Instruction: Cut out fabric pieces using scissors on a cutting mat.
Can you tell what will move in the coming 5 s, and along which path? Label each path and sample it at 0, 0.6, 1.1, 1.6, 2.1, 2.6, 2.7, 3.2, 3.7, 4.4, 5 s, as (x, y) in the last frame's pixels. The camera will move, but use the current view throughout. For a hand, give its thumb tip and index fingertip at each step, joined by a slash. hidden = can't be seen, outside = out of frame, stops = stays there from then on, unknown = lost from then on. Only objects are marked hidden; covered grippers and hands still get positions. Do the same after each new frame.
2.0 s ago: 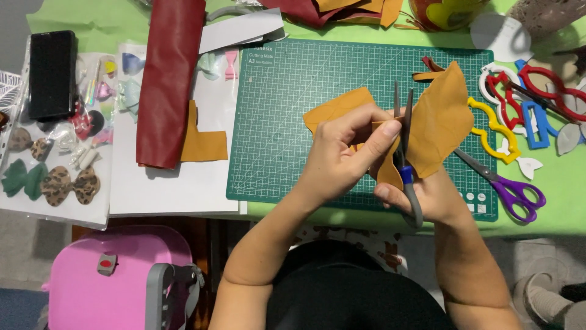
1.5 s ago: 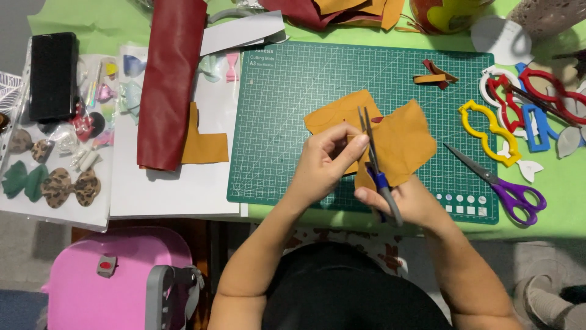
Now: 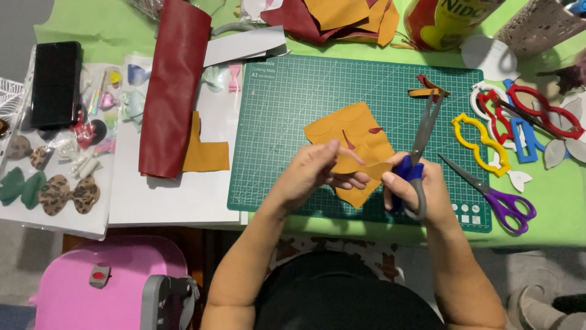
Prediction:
blue and gray scissors: (414, 160) (400, 190) (386, 198) (390, 199) (391, 197) (393, 196) (393, 196) (392, 189) (390, 189) (391, 186) (386, 183)
red and mustard leather bow cutout: (363, 168) (356, 150) (363, 155) (365, 156) (366, 158) (367, 160) (367, 160) (371, 168) (371, 170) (371, 170) (364, 168)
left hand: (338, 140)/(363, 161) (374, 156)/(370, 152) (384, 158)/(380, 156) (385, 159)/(381, 159) (382, 161)/(379, 156) (384, 164)/(379, 160) (384, 165)/(379, 161) (390, 162)/(386, 159) (391, 164)/(387, 162) (391, 165)/(387, 163) (384, 162)/(380, 160)
right hand: (384, 177)/(384, 170) (374, 222)/(374, 207) (362, 221)/(369, 206) (364, 218)/(375, 213) (365, 215)/(376, 212) (365, 213)/(378, 211) (366, 210)/(379, 210) (360, 208)/(369, 209) (360, 207)/(370, 209) (360, 204)/(371, 207) (357, 198)/(369, 204)

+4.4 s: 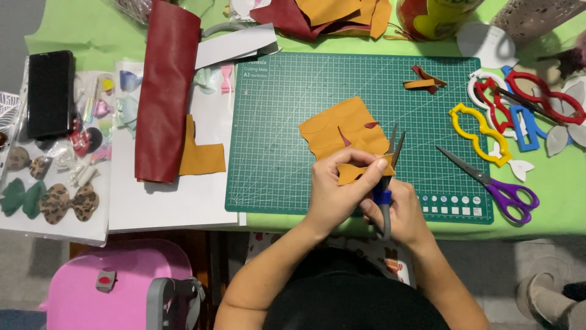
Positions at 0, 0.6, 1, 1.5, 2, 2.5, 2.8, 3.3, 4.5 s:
blue and gray scissors: (385, 185) (381, 182) (388, 179) (429, 171) (429, 177) (422, 173) stops
mustard leather piece with scalloped edges: (355, 154) (355, 154) (355, 154) (355, 154) (355, 154) (355, 154) (355, 154) (353, 171) (348, 151)
red and mustard leather bow cutout: (364, 170) (358, 168) (348, 141) (361, 110) (372, 82) stops
thin pointed red leather scrap: (344, 138) (344, 138) (344, 138) (344, 138) (344, 138) (341, 156) (330, 109) hidden hidden
small rounded red leather scrap: (371, 125) (371, 125) (371, 125) (371, 125) (371, 125) (361, 138) (361, 117) hidden hidden
left hand: (384, 164)/(380, 162) (378, 161)/(374, 159) (361, 142)/(363, 141) (388, 85)/(410, 82) (353, 71)/(365, 62) (339, 160)/(336, 150) (352, 115)/(346, 99) (344, 178)/(340, 174) (336, 163)/(334, 143)
right hand: (356, 204)/(369, 205) (354, 197)/(366, 203) (370, 207)/(378, 194) (430, 200)/(429, 169) (431, 171)/(429, 158) (362, 141)/(365, 136) (364, 121)/(362, 113) (387, 73)/(388, 71) (396, 55)/(392, 47)

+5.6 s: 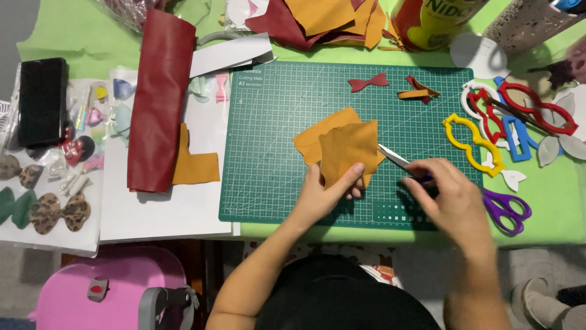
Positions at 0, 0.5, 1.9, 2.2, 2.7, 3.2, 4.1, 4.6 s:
blue and gray scissors: (417, 171) (423, 179) (380, 196) (380, 198) (383, 201) stops
mustard leather piece with scalloped edges: (349, 153) (351, 151) (347, 150) (349, 151) (354, 151) (358, 154) (368, 157) (373, 161)
left hand: (361, 167)/(362, 180) (366, 168)/(371, 173) (392, 167)/(365, 150) (383, 166)/(369, 157) (383, 167)/(370, 183) (380, 173)/(368, 189) (370, 180)/(352, 193) (379, 177)/(363, 198)
right hand: (408, 184)/(411, 168) (443, 202)/(435, 170) (351, 214)/(361, 208) (353, 215)/(361, 211) (357, 217)/(369, 218) (358, 222)/(369, 218) (361, 223)/(374, 220) (360, 226)/(371, 216)

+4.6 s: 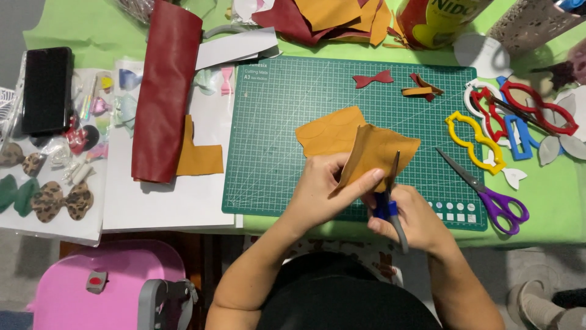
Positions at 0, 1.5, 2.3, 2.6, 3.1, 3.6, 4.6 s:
mustard leather piece with scalloped edges: (379, 159) (382, 162) (371, 164) (375, 170) (376, 184) (375, 187) (373, 191)
left hand: (385, 175)/(369, 196) (385, 166)/(370, 185) (350, 164)/(338, 108) (389, 156)/(382, 153) (388, 159)/(385, 162) (385, 160)/(383, 163) (386, 161)/(389, 162)
right hand: (362, 225)/(373, 216) (363, 207)/(375, 211) (360, 207)/(375, 221) (362, 216)/(373, 231) (359, 221)/(362, 212) (356, 220)/(362, 213) (363, 223)/(372, 218)

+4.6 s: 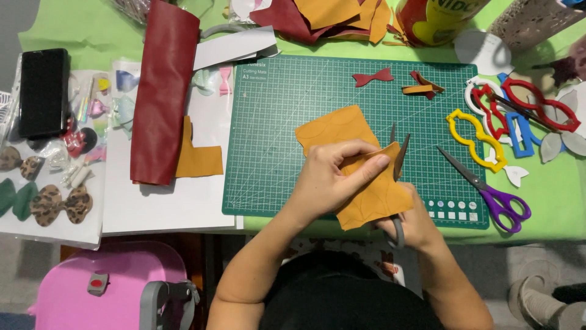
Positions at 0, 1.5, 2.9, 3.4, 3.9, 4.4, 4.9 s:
blue and gray scissors: (395, 188) (397, 191) (419, 152) (388, 198) (384, 187) stops
mustard leather piece with scalloped edges: (372, 188) (361, 197) (370, 130) (360, 119) (366, 117) (371, 117) (373, 119)
left hand: (385, 158)/(387, 158) (387, 167)/(391, 170) (383, 164)/(377, 150) (370, 149)/(365, 144) (368, 149)/(367, 145) (369, 152)/(368, 146) (375, 152)/(373, 147)
right hand: (362, 220)/(371, 215) (376, 211)/(389, 213) (383, 162)/(385, 159) (366, 222)/(370, 204) (359, 208)/(367, 195) (360, 206)/(372, 203) (360, 206)/(372, 202)

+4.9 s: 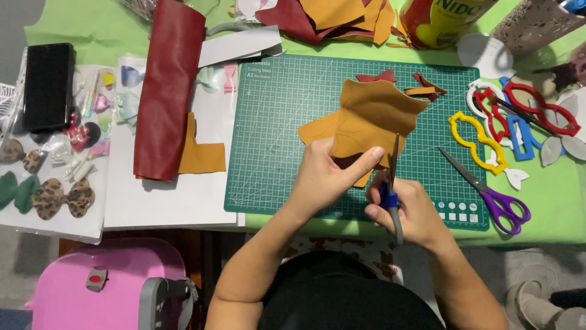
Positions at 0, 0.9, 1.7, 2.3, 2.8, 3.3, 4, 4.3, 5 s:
blue and gray scissors: (390, 190) (392, 190) (391, 187) (392, 184) (391, 183) (426, 162) (417, 185) (384, 210) (382, 190)
mustard leather piece with scalloped edges: (377, 121) (376, 128) (361, 143) (366, 143) (363, 140) (370, 143) (363, 131) (375, 128) (394, 131)
left hand: (378, 154)/(376, 149) (386, 148)/(378, 155) (382, 157)/(373, 179) (388, 159)/(379, 180) (386, 159)/(380, 164) (379, 161)/(367, 168) (365, 145)/(361, 148) (369, 147)/(364, 154) (371, 158)/(369, 154)
right hand: (362, 208)/(374, 204) (364, 210)/(374, 208) (359, 206)/(369, 203) (361, 202)/(370, 206) (362, 196)/(369, 206) (392, 169)/(394, 161) (391, 197)/(390, 203) (369, 233)/(366, 227) (353, 213)/(357, 204)

